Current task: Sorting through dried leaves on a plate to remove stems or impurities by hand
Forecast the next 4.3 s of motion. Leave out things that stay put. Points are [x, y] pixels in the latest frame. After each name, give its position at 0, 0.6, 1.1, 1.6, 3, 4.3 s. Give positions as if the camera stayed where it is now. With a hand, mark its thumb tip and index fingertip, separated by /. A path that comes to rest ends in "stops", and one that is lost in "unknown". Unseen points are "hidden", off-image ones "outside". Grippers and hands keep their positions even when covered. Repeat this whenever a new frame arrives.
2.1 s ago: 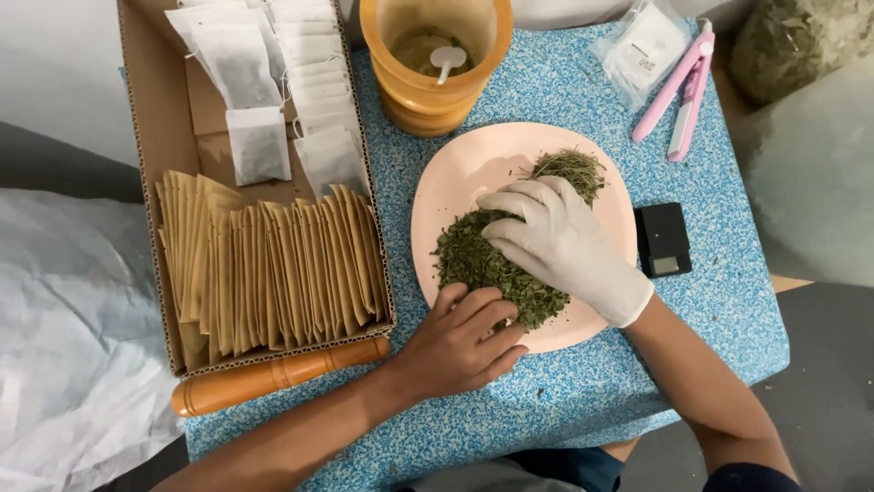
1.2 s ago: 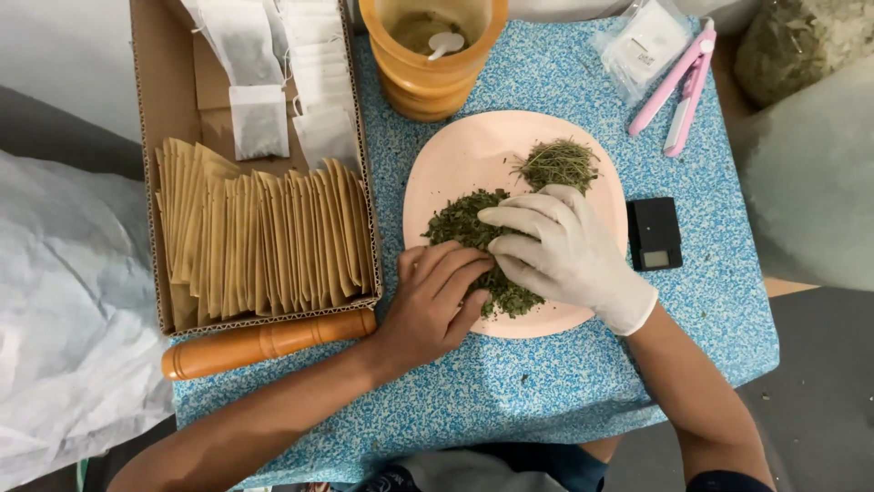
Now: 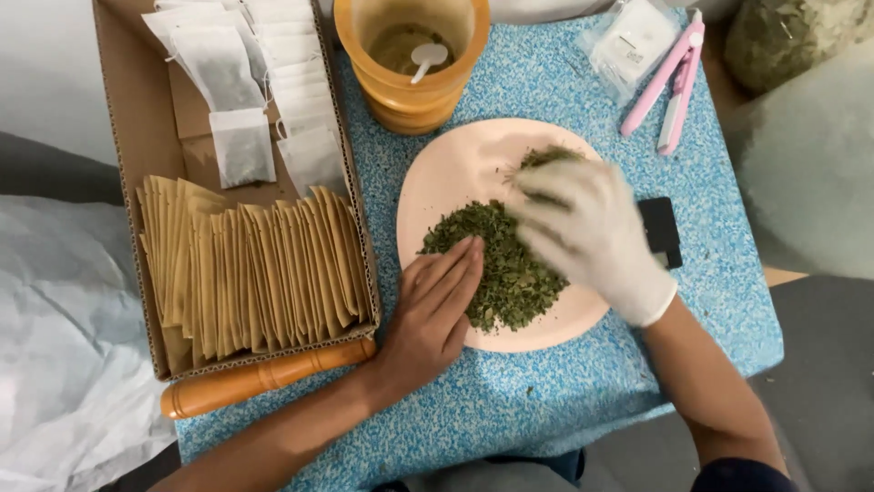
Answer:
left hand: [459, 298]/[486, 257] [461, 307]/[489, 259] [470, 293]/[481, 285] [467, 292]/[489, 273] [470, 287]/[472, 291] [472, 291]/[477, 293]
right hand: [517, 218]/[508, 206] [473, 276]/[482, 267] [497, 256]/[501, 256] [509, 223]/[508, 212] [474, 280]/[479, 275] [561, 173]/[572, 172]

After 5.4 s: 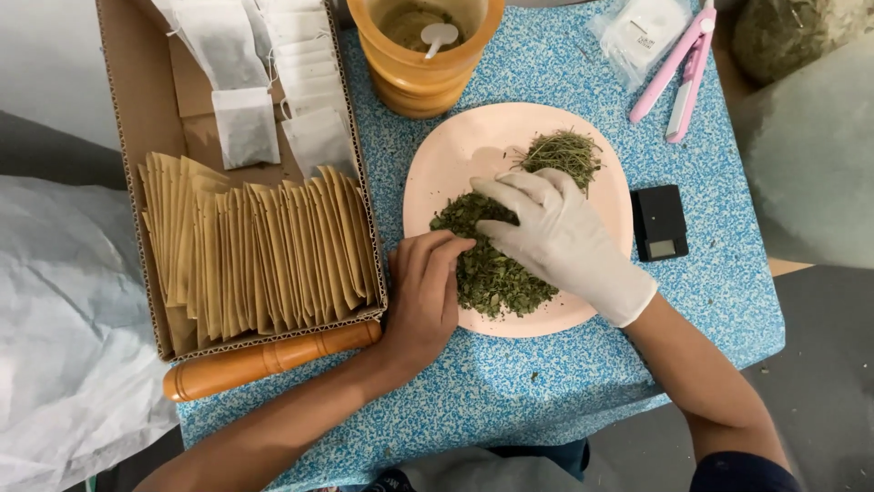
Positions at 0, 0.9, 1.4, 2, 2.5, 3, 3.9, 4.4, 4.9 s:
left hand: [447, 264]/[476, 246] [478, 269]/[479, 265] [470, 266]/[470, 272] [472, 267]/[473, 271] [481, 274]/[487, 272] [464, 269]/[480, 249] [483, 272]/[483, 256] [480, 271]/[491, 269] [482, 275]/[488, 275]
right hand: [494, 232]/[482, 224] [484, 258]/[487, 252] [492, 247]/[491, 242] [497, 237]/[510, 245] [577, 146]/[583, 141] [509, 217]/[510, 220] [487, 255]/[486, 246] [489, 270]/[506, 272] [492, 272]/[499, 269]

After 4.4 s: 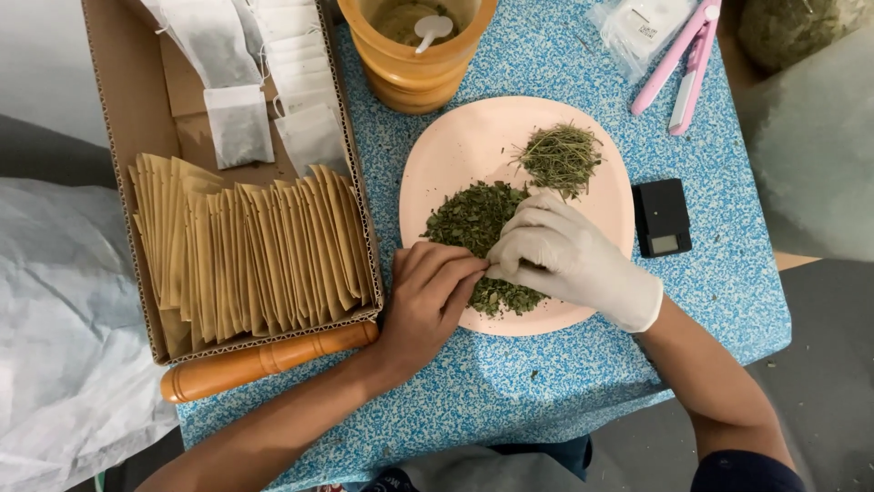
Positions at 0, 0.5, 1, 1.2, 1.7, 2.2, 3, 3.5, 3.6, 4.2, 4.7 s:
thin dried stem: [488, 265] [488, 267] [564, 163] [576, 127] hidden hidden hidden hidden hidden hidden hidden
left hand: [477, 268]/[487, 266] [478, 272]/[485, 273] [483, 272]/[489, 259] [485, 275]/[494, 265] [527, 369]/[518, 342] [529, 401]/[507, 364] [486, 278]/[479, 242] [482, 278]/[474, 292] [479, 278]/[471, 296] [489, 294]/[472, 316] [484, 286]/[482, 290]
right hand: [486, 267]/[504, 269] [488, 269]/[495, 267] [561, 163]/[561, 159] [591, 138]/[597, 127] [499, 205]/[495, 208] [456, 236]/[427, 243] [495, 230]/[501, 223] [494, 265]/[503, 266] [501, 260]/[507, 259] [493, 282]/[496, 276] [559, 203]/[555, 215]

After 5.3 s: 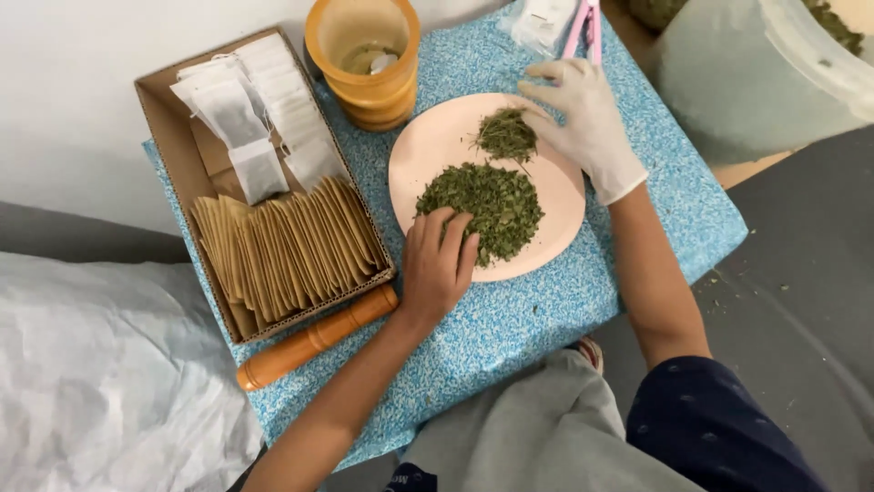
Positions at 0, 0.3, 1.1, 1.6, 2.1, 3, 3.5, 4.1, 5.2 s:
left hand: [474, 232]/[468, 215] [459, 234]/[467, 214] [442, 227]/[451, 204] [447, 230]/[459, 209] [449, 227]/[462, 213] [464, 222]/[466, 224] [459, 220]/[463, 226] [462, 221]/[464, 229] [465, 225]/[463, 231]
right hand: [522, 105]/[514, 94] [511, 105]/[496, 97] [506, 115]/[500, 103] [473, 168]/[468, 169] [465, 225]/[458, 213] [468, 219]/[471, 213] [468, 218]/[462, 206] [475, 193]/[475, 188] [472, 188]/[470, 181]

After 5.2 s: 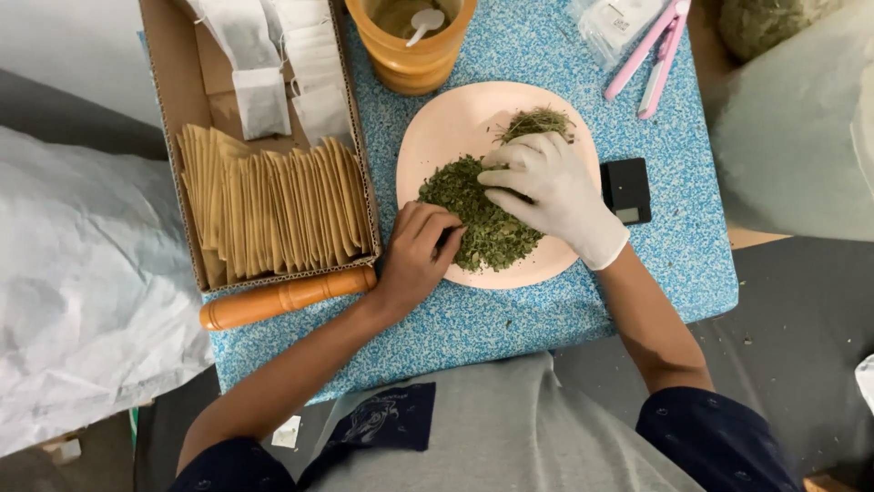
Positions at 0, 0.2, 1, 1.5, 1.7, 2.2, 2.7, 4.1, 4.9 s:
left hand: [464, 224]/[460, 230] [463, 225]/[460, 230] [464, 228]/[463, 233] [464, 227]/[463, 230] [462, 228]/[462, 231] [457, 226]/[463, 219] [460, 230]/[463, 231] [470, 231]/[461, 226] [447, 217]/[459, 217]
right hand: [483, 188]/[482, 179] [474, 214]/[467, 199] [478, 211]/[469, 207] [469, 220]/[466, 218] [472, 216]/[470, 213] [466, 222]/[470, 216] [466, 226]/[471, 223] [551, 111]/[537, 99] [492, 173]/[484, 165]

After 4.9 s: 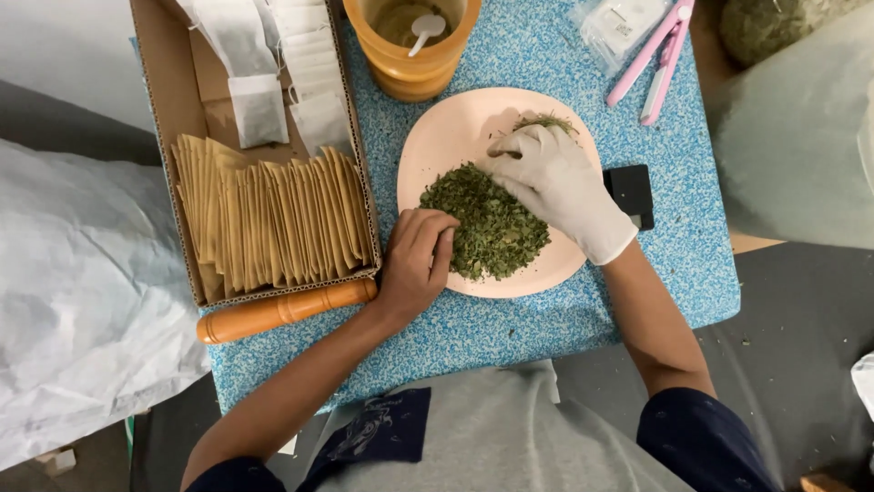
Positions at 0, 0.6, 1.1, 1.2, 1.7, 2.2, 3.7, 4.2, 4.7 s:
thin dried stem: hidden hidden hidden hidden hidden [462, 232] [469, 229] [470, 228] [554, 132]
left hand: [450, 229]/[461, 228] [453, 228]/[461, 227] [451, 227]/[462, 223] [453, 227]/[463, 222] [456, 231]/[461, 223] [466, 237]/[465, 227] [460, 231]/[462, 233] stops
right hand: [494, 181]/[486, 174] [479, 213]/[478, 208] [514, 196]/[513, 178] [511, 200]/[512, 179] [499, 203]/[502, 196] [468, 233]/[467, 229] [476, 229]/[477, 223] [478, 227]/[475, 223] [568, 139]/[574, 131]

